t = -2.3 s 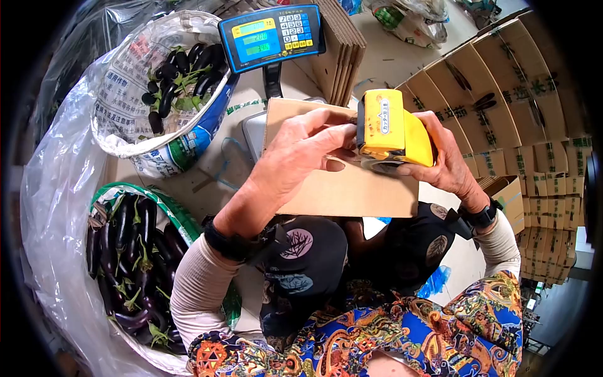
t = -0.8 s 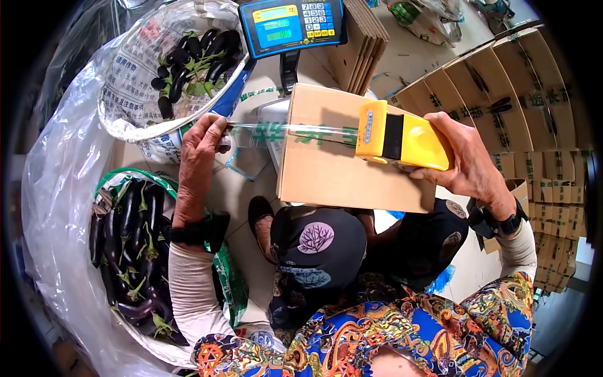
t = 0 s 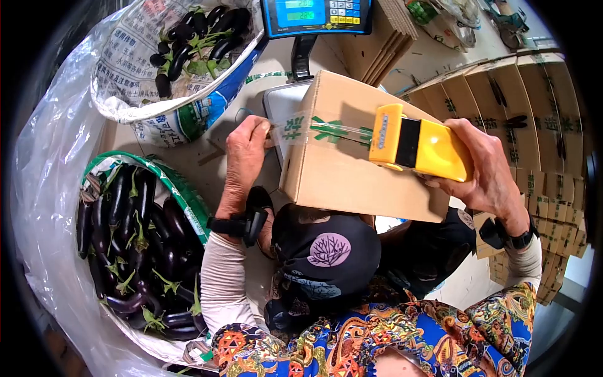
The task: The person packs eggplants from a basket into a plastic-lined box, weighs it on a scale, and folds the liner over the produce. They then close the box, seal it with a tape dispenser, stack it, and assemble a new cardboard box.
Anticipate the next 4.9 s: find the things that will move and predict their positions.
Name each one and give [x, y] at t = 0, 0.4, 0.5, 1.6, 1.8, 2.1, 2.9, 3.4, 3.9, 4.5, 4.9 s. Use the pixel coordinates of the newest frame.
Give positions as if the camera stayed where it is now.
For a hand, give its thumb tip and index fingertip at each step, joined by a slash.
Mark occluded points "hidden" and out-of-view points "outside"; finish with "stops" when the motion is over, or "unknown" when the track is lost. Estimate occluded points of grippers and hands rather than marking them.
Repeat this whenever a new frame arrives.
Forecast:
yellow tape dispenser: [417, 144] [407, 146] [409, 145] [419, 151] [420, 151] [426, 147] [462, 196] [451, 195] [433, 206] [412, 187] [400, 174]
brown cardboard box: [358, 151] [358, 153] [358, 153] [365, 157] [366, 156] [366, 163] [369, 165] [379, 166] [390, 169] [391, 169] [404, 167]
left hand: [266, 122]/[270, 126] [281, 129]/[281, 136] [282, 127]/[282, 131] [291, 108]/[298, 105] [299, 110]/[303, 109] [352, 84]/[340, 65] [335, 92]/[325, 72] [342, 87]/[326, 66] [350, 87]/[334, 65] [342, 86]/[323, 65] [354, 86]/[330, 66]
right hand: [441, 177]/[444, 131] [430, 182]/[436, 130] [430, 182]/[437, 130] [435, 182]/[443, 134] [439, 184]/[444, 133] [443, 182]/[449, 130] [460, 215]/[471, 185] [445, 215]/[456, 186] [432, 224]/[440, 206] [409, 194]/[414, 184] [409, 167]/[397, 171]

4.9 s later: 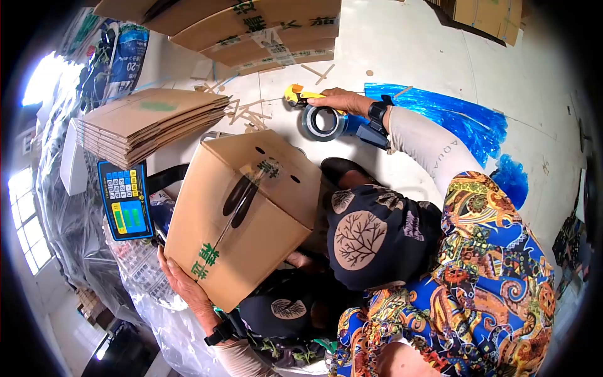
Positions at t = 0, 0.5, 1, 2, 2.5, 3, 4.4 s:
yellow tape dispenser: [316, 113] [287, 103] stops
brown cardboard box: [240, 212] [236, 218] [233, 229] [209, 216] [227, 204] [225, 203] [220, 212]
left hand: [167, 259]/[161, 246] [169, 259]/[160, 247] [168, 279]/[163, 267] [195, 232]/[192, 226] [201, 240]/[200, 230] [218, 222]/[206, 226] [197, 246]/[190, 239]
right hand: [308, 101]/[317, 105] [212, 148]/[194, 131] [240, 149]/[254, 129] [241, 261]/[218, 248] [225, 134]/[235, 134] [229, 165]/[227, 149] [435, 141]/[440, 139]

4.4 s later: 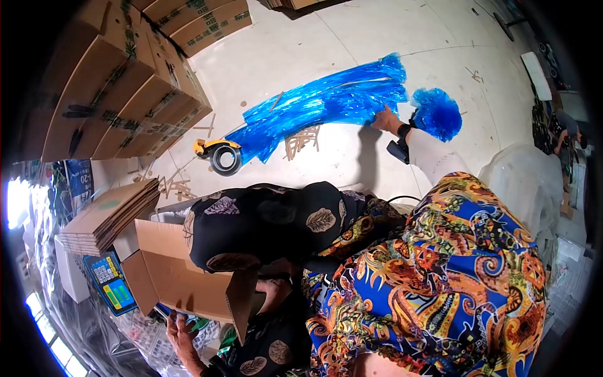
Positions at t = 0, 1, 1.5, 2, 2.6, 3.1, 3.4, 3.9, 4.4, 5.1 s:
brown cardboard box: [188, 278] [223, 309] stops
blue plastic liner bag: [325, 104] [289, 288] [192, 369] [176, 348] [192, 323] [190, 319] [172, 295] [203, 304] [201, 319] [196, 315]
left hand: [179, 315]/[175, 310] [267, 372]/[270, 360] outside outside [197, 344]/[183, 332] [162, 300]/[154, 297] [184, 302]/[163, 302] [309, 311]/[294, 307] [192, 330]/[176, 319] [174, 353]/[175, 344]
right hand: [370, 125]/[375, 121] [257, 201]/[225, 190] [194, 250]/[187, 234] [200, 271]/[196, 270] [199, 292]/[186, 285] [158, 318]/[158, 308] [121, 260]/[123, 267] [119, 235]/[122, 247] [130, 285]/[134, 292] [144, 245]/[142, 231]

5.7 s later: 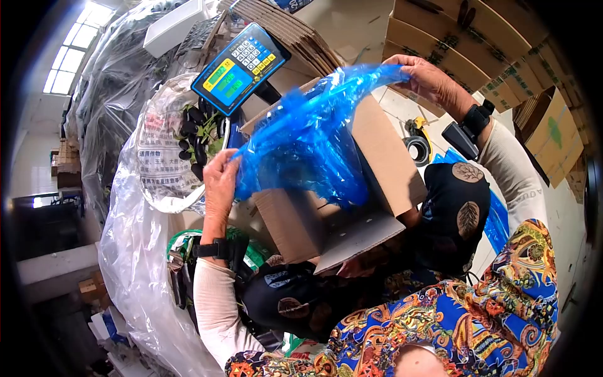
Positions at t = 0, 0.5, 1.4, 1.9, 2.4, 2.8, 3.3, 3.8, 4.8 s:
blue plastic liner bag: [311, 137] [311, 131] [328, 131] [298, 131] [282, 147] [317, 194] [330, 209] [323, 183] [334, 185]
left hand: [237, 156]/[240, 152] [220, 142]/[223, 138] [249, 136]/[245, 132] [283, 200]/[282, 191] [273, 224]/[275, 218] [282, 283]/[282, 279] [274, 279]/[274, 280] [271, 255]/[278, 254] [282, 233]/[287, 223]
right hand: [390, 67]/[380, 66] [380, 76]/[380, 81] [420, 128]/[419, 128] [394, 109]/[376, 81] [376, 142]/[374, 141] [424, 217]/[424, 216] [441, 256]/[440, 249] [421, 212]/[420, 206] [429, 180]/[426, 174]

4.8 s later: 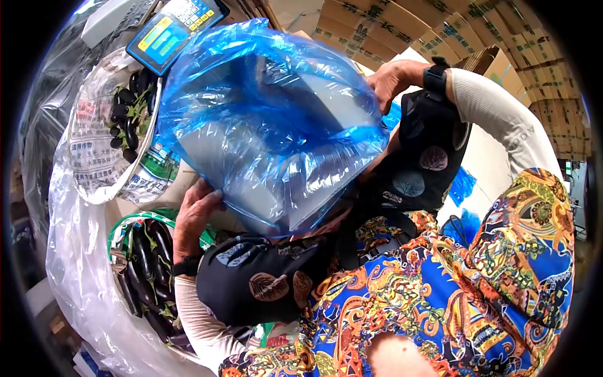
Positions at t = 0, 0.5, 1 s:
brown cardboard box: [278, 141] [256, 126] [265, 139]
blue plastic liner bag: [273, 127] [258, 118] [266, 137]
left hand: [219, 192]/[224, 181] [214, 203]/[219, 189] [219, 211]/[223, 206]
right hand: [378, 116]/[373, 112] [318, 65]/[326, 76] [323, 69]/[338, 75]

